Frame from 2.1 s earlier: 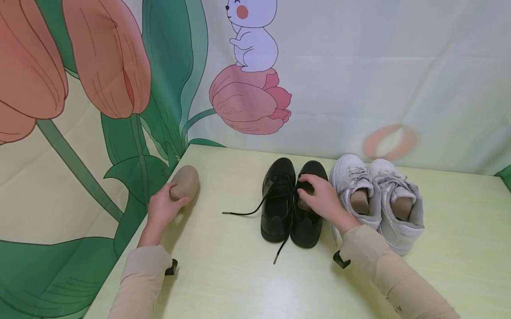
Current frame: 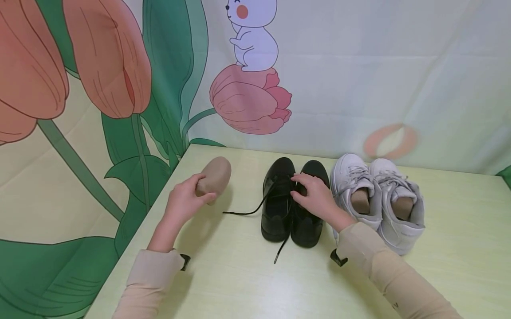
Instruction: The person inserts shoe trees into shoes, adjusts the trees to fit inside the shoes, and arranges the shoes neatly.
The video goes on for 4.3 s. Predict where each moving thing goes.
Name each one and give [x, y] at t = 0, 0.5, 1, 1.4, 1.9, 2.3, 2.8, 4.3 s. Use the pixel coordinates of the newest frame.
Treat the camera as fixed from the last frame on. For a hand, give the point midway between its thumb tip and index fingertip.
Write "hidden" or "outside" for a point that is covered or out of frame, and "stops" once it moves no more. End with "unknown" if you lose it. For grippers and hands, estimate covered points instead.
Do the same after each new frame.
beige foam shoe tree: [215, 176] [222, 178] [228, 182] [234, 184] [239, 188] [246, 192] [251, 194] [262, 206]
left hand: [210, 181] [217, 183] [222, 186] [226, 188] [231, 191] [236, 195] [240, 198] [250, 205]
right hand: [282, 182] [281, 182] [278, 183] [275, 184] [273, 186] [273, 188] [273, 187] [274, 183]

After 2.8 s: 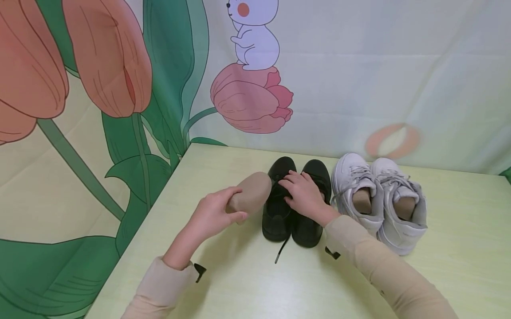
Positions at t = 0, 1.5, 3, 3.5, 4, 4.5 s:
beige foam shoe tree: [252, 194] [262, 206] [272, 209] [275, 208] [279, 204] [280, 202]
left hand: [240, 197] [250, 205] [260, 206] [263, 205] [269, 201] [272, 198]
right hand: [274, 187] [275, 183] [274, 178] stops

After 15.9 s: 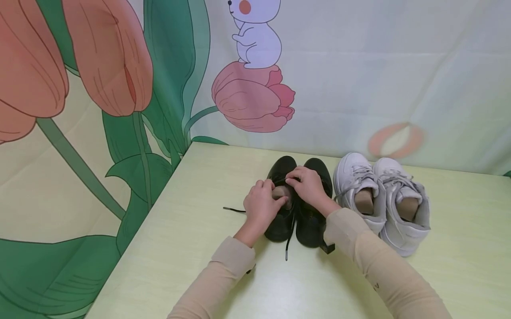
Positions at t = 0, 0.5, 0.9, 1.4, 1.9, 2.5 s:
left hand: [272, 191] [273, 191] [272, 186] [273, 181] stops

